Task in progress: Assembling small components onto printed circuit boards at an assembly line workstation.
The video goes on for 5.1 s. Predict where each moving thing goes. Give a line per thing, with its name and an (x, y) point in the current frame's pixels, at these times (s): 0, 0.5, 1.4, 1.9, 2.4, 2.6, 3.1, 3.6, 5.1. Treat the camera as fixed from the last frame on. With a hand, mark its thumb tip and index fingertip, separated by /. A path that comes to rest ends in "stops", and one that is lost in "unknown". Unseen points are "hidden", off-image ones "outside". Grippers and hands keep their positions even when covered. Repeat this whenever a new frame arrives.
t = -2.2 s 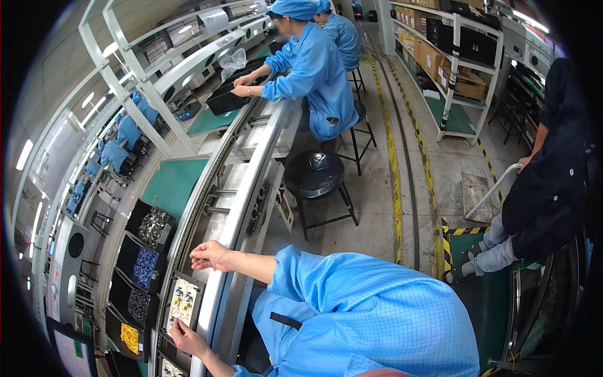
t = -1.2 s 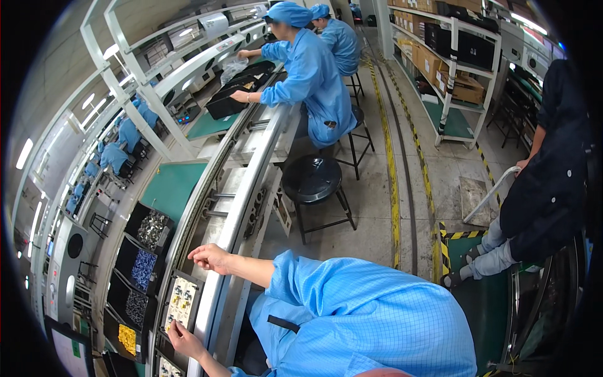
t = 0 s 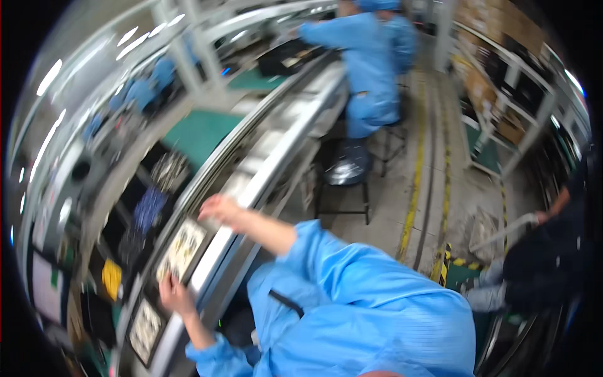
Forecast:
black carrier tray with cream circuit board: (182, 253) (182, 253) (182, 253) (182, 253) (182, 257) (178, 262) stops
small black cylindrical capacitor: hidden hidden hidden hidden (148, 248) (157, 248) (164, 248) (170, 248) (169, 244)
left hand: (172, 276)/(169, 271) (165, 255)/(163, 251) (167, 240)/(165, 236) (168, 243)/(166, 239) (155, 248)/(154, 245) (165, 249)/(164, 248) (171, 253)/(169, 248) (175, 253)/(175, 250) (131, 257)/(128, 253)
right hand: (202, 211)/(202, 205) (204, 221)/(205, 219) (203, 212)/(207, 206) (203, 211)/(206, 205) (188, 211)/(210, 208) (183, 218)/(206, 216) (185, 223)/(199, 221) (182, 205)/(177, 208) (179, 215)/(178, 214)

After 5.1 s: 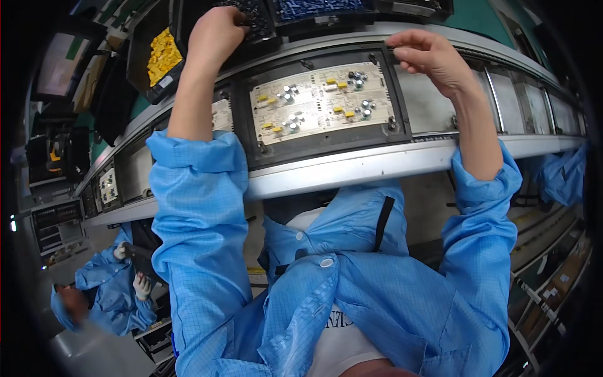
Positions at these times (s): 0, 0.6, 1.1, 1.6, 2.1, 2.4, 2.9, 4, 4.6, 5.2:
small black cylindrical capacitor: hidden hidden hidden hidden hidden hidden hidden (302, 55) (337, 102) (342, 98)
left hand: (242, 27)/(240, 18) (331, 55)/(335, 46) (325, 73)/(334, 69) (332, 75)/(337, 69) (328, 83)/(338, 74) (313, 79)/(320, 72) (312, 75)/(318, 70) (294, 60)/(298, 54) (330, 103)/(336, 101) (333, 104)/(337, 99)
right hand: (395, 52)/(389, 46) (408, 99)/(419, 102) (411, 99)/(423, 102) (412, 101)/(425, 105) (415, 103)/(421, 106) (397, 108)/(399, 107) (408, 66)/(422, 80) (389, 26)/(404, 33) outside outside

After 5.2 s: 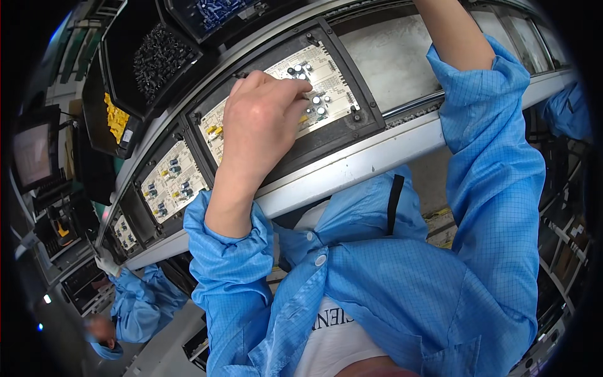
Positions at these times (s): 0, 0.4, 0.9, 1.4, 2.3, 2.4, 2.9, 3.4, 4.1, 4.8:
small black cylindrical capacitor: (309, 92) hidden hidden hidden hidden hidden (322, 94) stops
left hand: (303, 101)/(305, 95) (302, 103)/(305, 102) (304, 101)/(305, 103) (301, 101)/(304, 104) (298, 117)/(311, 95) (265, 110)/(272, 79) (145, 80)/(141, 79) (139, 74)/(138, 71) (215, 93)/(218, 80) (210, 108)/(216, 96)
right hand: outside outside outside outside outside outside outside (285, 5)/(290, 9) (284, 78)/(296, 71) (291, 73)/(303, 61)

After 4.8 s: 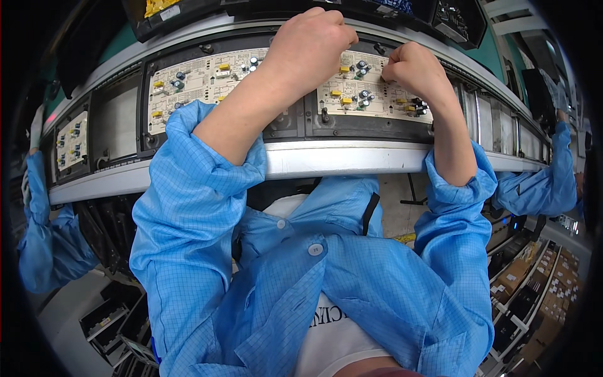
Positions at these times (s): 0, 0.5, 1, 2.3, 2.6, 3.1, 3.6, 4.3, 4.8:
small black cylindrical capacitor: hidden (343, 46) (359, 53) (353, 59) (356, 62) (355, 63) (360, 62) stops
small black cylindrical capacitor: hidden hidden hidden hidden hidden hidden hidden outside (340, 31)
left hand: (339, 47)/(350, 44) (338, 48)/(347, 42) (357, 54)/(361, 52) (341, 59)/(347, 57) (347, 57)/(351, 55) (345, 58)/(348, 58) outside outside (331, 32)/(332, 21)
right hand: (389, 73)/(395, 71) (388, 73)/(398, 73) (442, 10)/(444, 10) (432, 2)/(432, 1) (434, 3)/(433, 3) (428, 0)/outside outside (400, 101)/(403, 102) (398, 103)/(405, 105)

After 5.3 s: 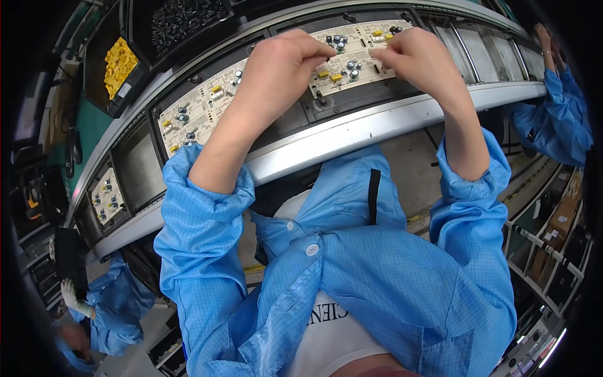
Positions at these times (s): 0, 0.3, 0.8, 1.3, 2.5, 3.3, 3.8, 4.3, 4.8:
black carrier tray with cream circuit board: (213, 107) (213, 107) (213, 107) (213, 107) (189, 130) (177, 135) stops
small yellow box capacitor: hidden hidden hidden hidden hidden hidden (97, 90) (170, 87) (194, 96)
left hand: (323, 61)/(330, 51) (326, 65)/(331, 58) (328, 67)/(333, 63) (335, 63)/(345, 55) (142, 170)/(133, 158) (130, 73)/(127, 67) (91, 91)/(92, 85) (164, 89)/(172, 81) (192, 100)/(193, 89)
right hand: (381, 60)/(394, 64) (396, 67)/(392, 79) (400, 71)/(393, 80) (398, 73)/(392, 84) (279, 101)/(291, 94) (362, 25)/(374, 25) (246, 1)/outside outside outside

